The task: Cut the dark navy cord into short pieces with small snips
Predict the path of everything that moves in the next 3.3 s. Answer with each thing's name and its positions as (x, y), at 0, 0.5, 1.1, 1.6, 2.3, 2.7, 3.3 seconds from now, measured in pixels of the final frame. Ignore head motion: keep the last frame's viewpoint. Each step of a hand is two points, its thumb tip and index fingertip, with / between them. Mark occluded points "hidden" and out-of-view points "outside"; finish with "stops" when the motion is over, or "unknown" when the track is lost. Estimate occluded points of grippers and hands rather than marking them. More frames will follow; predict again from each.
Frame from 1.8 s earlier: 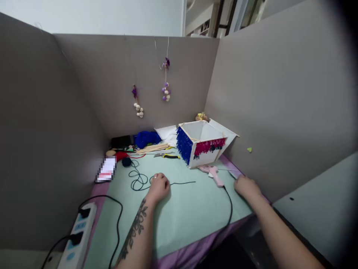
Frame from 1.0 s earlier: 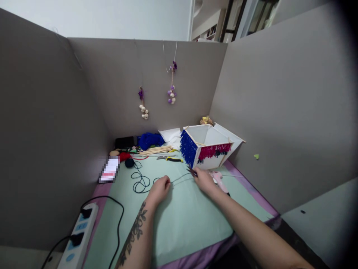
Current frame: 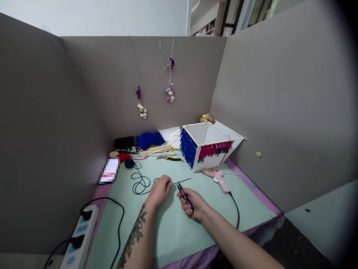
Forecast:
small dark thread snips: (185, 195) (184, 192) (186, 192) (183, 188) (183, 185) (182, 181) (187, 185)
dark navy cord: (172, 184) (173, 186) (177, 187) (160, 184) (159, 183) (160, 183) (149, 188)
left hand: (170, 184)/(172, 186) (171, 186)/(173, 190) (177, 187)/(177, 188) (181, 188)/(181, 191) (180, 187)/(182, 189) (178, 185)/(180, 190) (165, 179)/(166, 183)
right hand: (182, 192)/(179, 194) (181, 188)/(180, 193) (183, 188)/(183, 186) (181, 185)/(182, 183) (182, 182)/(182, 182) (181, 183)/(181, 183) (185, 179)/(186, 181)

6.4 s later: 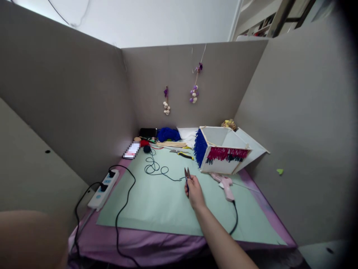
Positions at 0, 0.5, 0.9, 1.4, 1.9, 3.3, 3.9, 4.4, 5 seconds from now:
small dark thread snips: (187, 182) (205, 177) (202, 178) (187, 175) (197, 169) (198, 172) (186, 178) (188, 171) (196, 170)
dark navy cord: (161, 171) (161, 171) (161, 162) (167, 168) stops
right hand: (188, 178)/(188, 179) (200, 177)/(203, 176) (196, 175)/(198, 177) (181, 177)/(182, 180) (196, 168)/(195, 172) (193, 171)/(193, 174) (185, 180)/(186, 176) (180, 173)/(183, 172) (194, 173)/(194, 169)

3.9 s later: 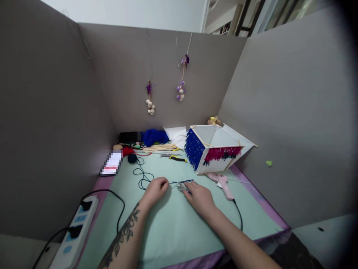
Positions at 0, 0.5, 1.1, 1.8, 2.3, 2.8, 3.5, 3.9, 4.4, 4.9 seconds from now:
small dark thread snips: (185, 188) (186, 179) (193, 176) (185, 179) (193, 176) (179, 184) (192, 176) (193, 178) (180, 181) (192, 173)
right hand: (185, 190)/(184, 185) (178, 184)/(180, 181) (192, 180)/(191, 175) (178, 182)/(178, 181) (195, 179)/(195, 176) (181, 187)/(179, 184) (189, 178)/(188, 180) (192, 180)/(191, 176) (182, 181)/(181, 181) (189, 175)/(188, 178)

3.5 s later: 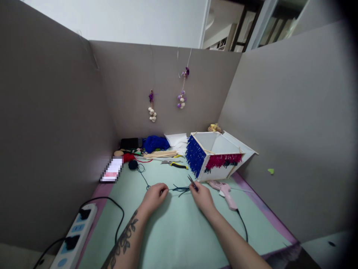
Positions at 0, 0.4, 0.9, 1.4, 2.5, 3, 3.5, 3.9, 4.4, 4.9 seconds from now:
small dark thread snips: (193, 183) (194, 185) (181, 188) (193, 181) (184, 186) (199, 182) (192, 188) (180, 191) (181, 185) (194, 183)
right hand: (190, 186)/(189, 188) (193, 188)/(192, 183) (182, 188)/(182, 189) (190, 183)/(189, 186) (178, 189)/(178, 189) (197, 184)/(196, 187) (190, 190)/(188, 183) (181, 195)/(180, 191) (177, 190)/(177, 192) (192, 184)/(192, 183)

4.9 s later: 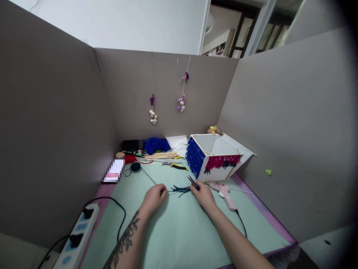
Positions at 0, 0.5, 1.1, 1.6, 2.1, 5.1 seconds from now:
small dark thread snips: (194, 184) (179, 192) (189, 183) (193, 188) (180, 188) (256, 206)
dark navy cord: (167, 191) (169, 190) (168, 189) (167, 189) (168, 190) (188, 221)
ball of dark navy cord: (135, 167) (135, 167) (138, 168) (129, 176) stops
left hand: (165, 191)/(167, 193) (167, 191)/(168, 194) (166, 190)/(168, 192) (166, 190)/(167, 193) (167, 190)/(168, 193) (170, 192)/(177, 184)
right hand: (192, 185)/(192, 184) (181, 195)/(179, 192) (186, 185)/(185, 188) (191, 190)/(189, 185) (183, 190)/(182, 190) (234, 204)/(233, 204)

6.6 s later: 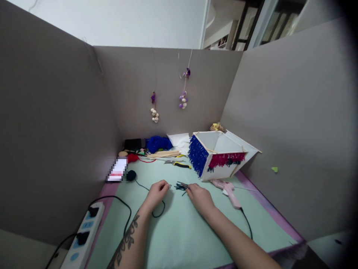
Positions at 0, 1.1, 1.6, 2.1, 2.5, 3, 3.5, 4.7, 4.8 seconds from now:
small dark thread snips: (185, 186) (199, 180) (185, 186) (186, 185) (198, 182) (200, 181) (186, 193) (198, 181) (198, 181)
right hand: (189, 190)/(188, 189) (197, 184)/(195, 177) (188, 189)/(186, 186) (180, 189)/(181, 192) (198, 185)/(197, 186) (199, 186)/(196, 180) (186, 196)/(184, 189) (197, 184)/(196, 185) (196, 185)/(196, 185)

